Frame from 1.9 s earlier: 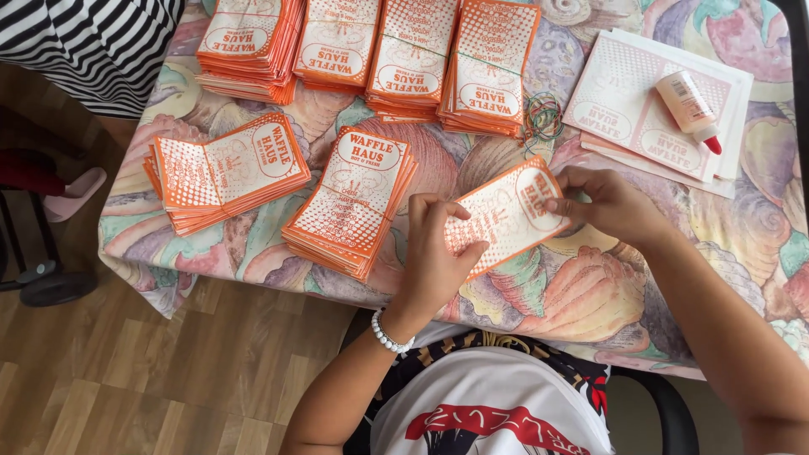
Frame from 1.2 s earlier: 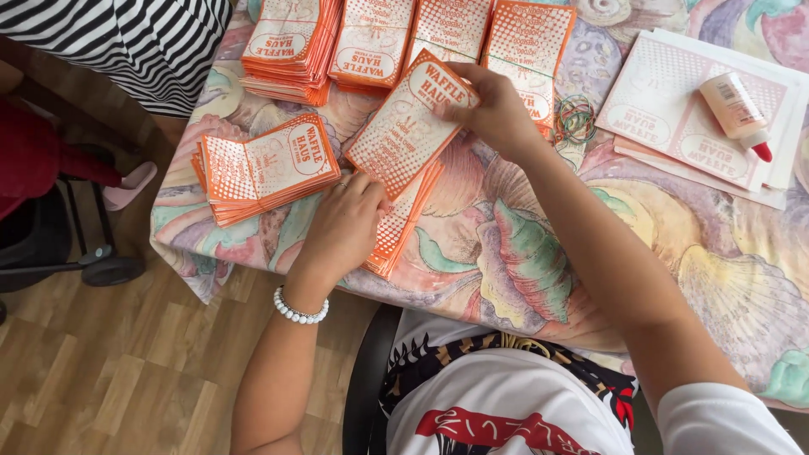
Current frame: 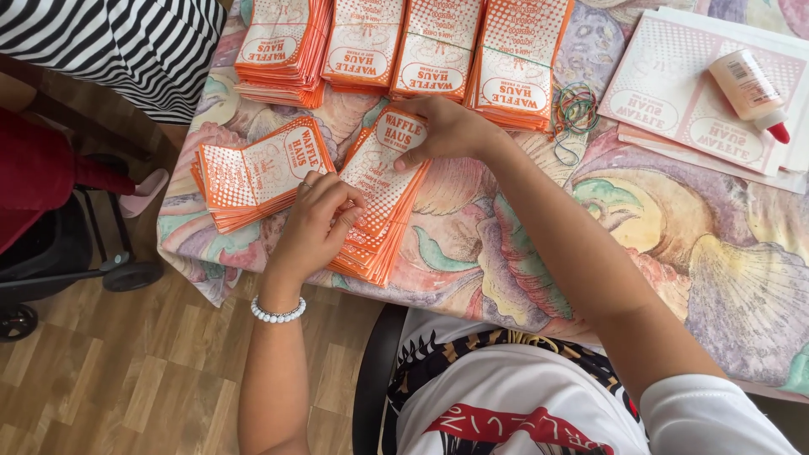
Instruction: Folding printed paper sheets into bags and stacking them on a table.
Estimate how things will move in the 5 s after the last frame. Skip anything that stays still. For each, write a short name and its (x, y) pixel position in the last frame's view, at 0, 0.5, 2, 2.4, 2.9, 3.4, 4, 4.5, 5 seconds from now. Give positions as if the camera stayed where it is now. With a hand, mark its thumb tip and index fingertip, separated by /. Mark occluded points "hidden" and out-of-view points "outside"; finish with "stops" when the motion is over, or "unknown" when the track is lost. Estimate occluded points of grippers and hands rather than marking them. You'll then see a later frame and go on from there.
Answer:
orange and white Waffle Haus paper bag: (382, 174) (382, 176) (366, 206) (377, 202) (375, 192) stops
bunch of unfolded printed paper sheets: (702, 96) (702, 96) (702, 96) (702, 96) (700, 81) (714, 71) (694, 79) (673, 77) (680, 74)
left hand: (363, 208)/(362, 209) (349, 201)/(350, 204) (403, 246)/(344, 247) (411, 248)/(353, 246) (492, 299)/(450, 264) (720, 20)/(694, 21) (650, 133)/(648, 128) (657, 99)/(655, 101) (640, 130)/(645, 117)
right hand: (387, 172)/(388, 109) (399, 166)/(397, 115) (358, 181)/(375, 132) (371, 177)/(387, 123) (637, 135)/(645, 107) (646, 122)/(649, 111) (693, 88)/(712, 103) (672, 109)/(666, 104) (729, 76)/(727, 77)

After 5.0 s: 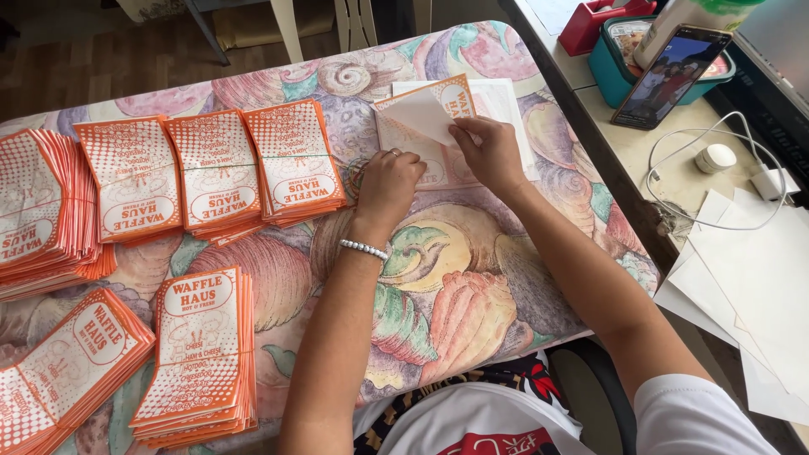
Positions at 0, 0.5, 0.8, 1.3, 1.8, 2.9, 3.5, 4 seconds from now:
left hand: (425, 177)/(423, 167) (430, 189)/(427, 177) (430, 182)/(424, 182) (416, 167)/(421, 169) (421, 169)/(422, 168) (420, 168)/(406, 161) (403, 159)/(414, 163) (432, 143)/(412, 131)
right hand: (451, 127)/(451, 127) (450, 139)/(450, 132) (450, 143)/(449, 137) (445, 150)/(445, 145) (440, 157)/(441, 154) (444, 144)/(452, 141) (443, 144)/(450, 143) (444, 151)/(444, 146)

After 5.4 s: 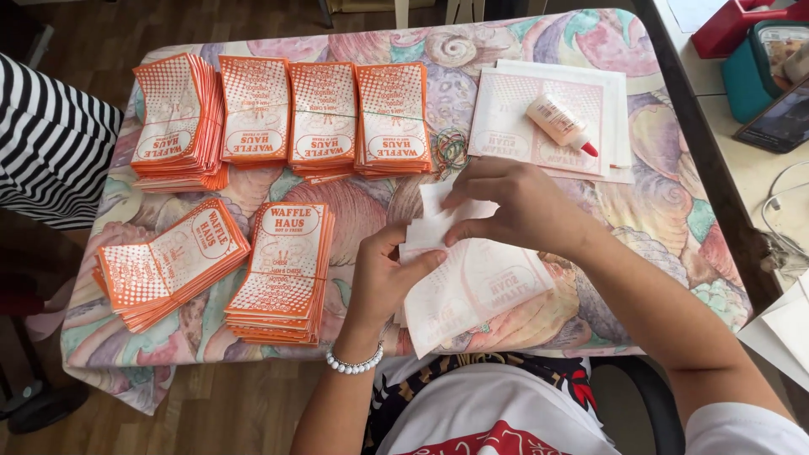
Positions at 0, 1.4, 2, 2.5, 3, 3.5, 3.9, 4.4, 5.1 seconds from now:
bunch of unfolded printed paper sheets: (474, 281) (504, 243) (479, 243) (470, 252) (459, 226) (470, 190) (484, 194) (488, 191) (494, 190)
blank white paper sheet: (442, 205) hidden outside outside outside outside outside hidden hidden
left hand: (448, 252)/(436, 234) (437, 241)/(430, 238) (434, 234)/(427, 229) (441, 217)/(429, 202) (423, 213)/(423, 202) (403, 203)/(391, 184) (405, 193)/(396, 181) (402, 187)/(405, 180) (397, 190)/(408, 186)

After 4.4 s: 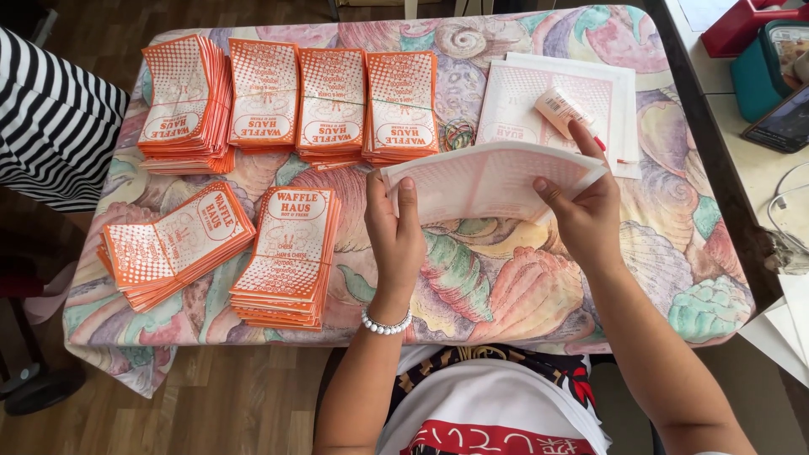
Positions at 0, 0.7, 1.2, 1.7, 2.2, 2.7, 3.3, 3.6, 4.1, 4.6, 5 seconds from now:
bunch of unfolded printed paper sheets: (490, 183) (496, 182) (494, 178) (496, 178) (496, 181) (487, 185) (491, 189) (490, 190) (491, 232) (493, 266) (485, 231)
left hand: (405, 177)/(408, 170) (399, 179)/(410, 176) (396, 181)/(410, 177) (400, 185)/(413, 177) (401, 185)/(415, 185) (402, 190)/(414, 205) (402, 197)/(416, 207) (403, 196)/(417, 209) (407, 235)/(421, 254) (429, 217)/(434, 205) (425, 203)/(432, 213)
right hand: (536, 179)/(584, 116) (545, 179)/(596, 121) (546, 177)/(592, 123) (540, 182)/(591, 130) (549, 172)/(633, 131) (488, 150)/(493, 151) (543, 178)/(539, 118) (523, 182)/(529, 108) (521, 173)/(512, 180) (479, 203)/(475, 201) (495, 181)/(512, 152)

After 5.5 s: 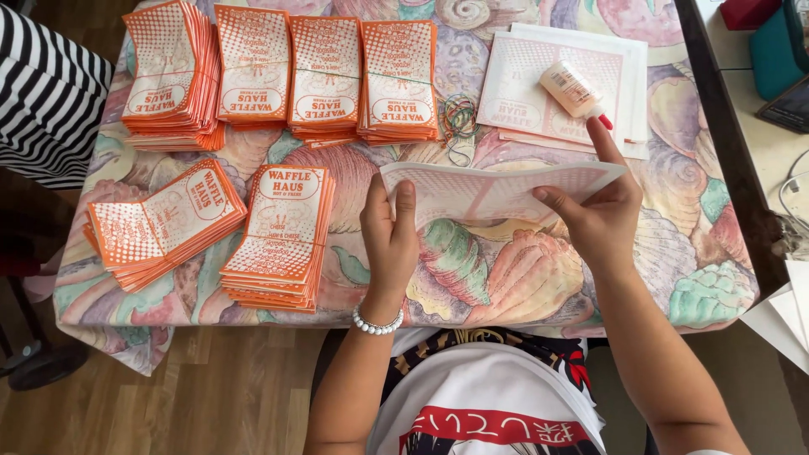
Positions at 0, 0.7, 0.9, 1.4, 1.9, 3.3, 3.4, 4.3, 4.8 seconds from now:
bunch of unfolded printed paper sheets: (496, 193) (500, 197) (493, 196) (490, 199) (488, 192) (468, 175) (469, 174) (477, 189) (461, 193)
left hand: (400, 189)/(413, 186) (395, 195)/(410, 200) (396, 195)/(411, 202) (387, 194)/(402, 204) (388, 194)/(405, 197) (372, 194)/(387, 196) (374, 193)/(388, 192) (374, 203)/(391, 205) (371, 203)/(389, 207)
right hand: (537, 187)/(600, 115) (535, 197)/(592, 131) (535, 198)/(584, 136) (537, 201)/(585, 134) (540, 193)/(581, 135) (514, 167)/(571, 80) (514, 173)/(570, 88) (533, 183)/(562, 130) (498, 149)/(497, 149)

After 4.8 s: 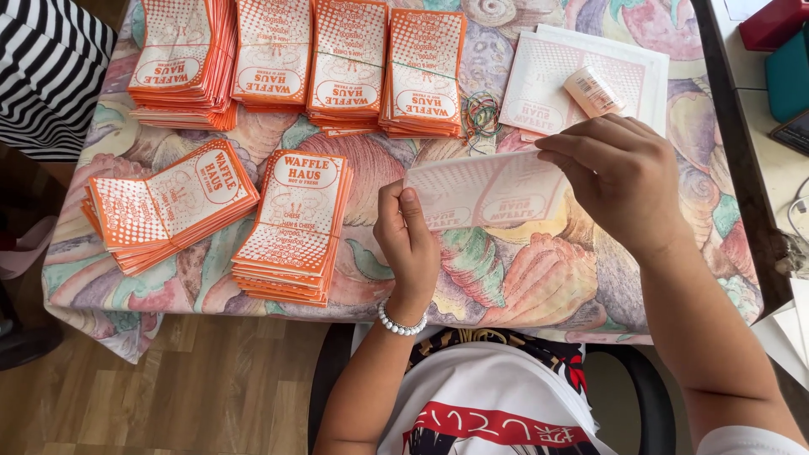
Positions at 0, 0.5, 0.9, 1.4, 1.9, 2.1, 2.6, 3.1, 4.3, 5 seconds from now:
bunch of unfolded printed paper sheets: (499, 190) (498, 188) (516, 233) (508, 254) (507, 252) (507, 255) stops
left hand: (404, 194)/(419, 200) (409, 194)/(421, 191) (419, 223)/(421, 249) (431, 200)/(444, 192) (426, 199)/(434, 196) (428, 198)/(437, 196) (430, 199)/(441, 199) (437, 209)/(446, 212) (419, 210)/(419, 215) (452, 233)/(466, 197)
right hand: (543, 148)/(542, 147) (543, 160)/(541, 136) (569, 178)/(556, 177) (514, 192)/(507, 185) (509, 194)/(503, 182) (496, 194)/(490, 188) (505, 196)/(506, 202) (500, 202)/(504, 211) (495, 205)/(470, 204) (520, 200)/(526, 204)

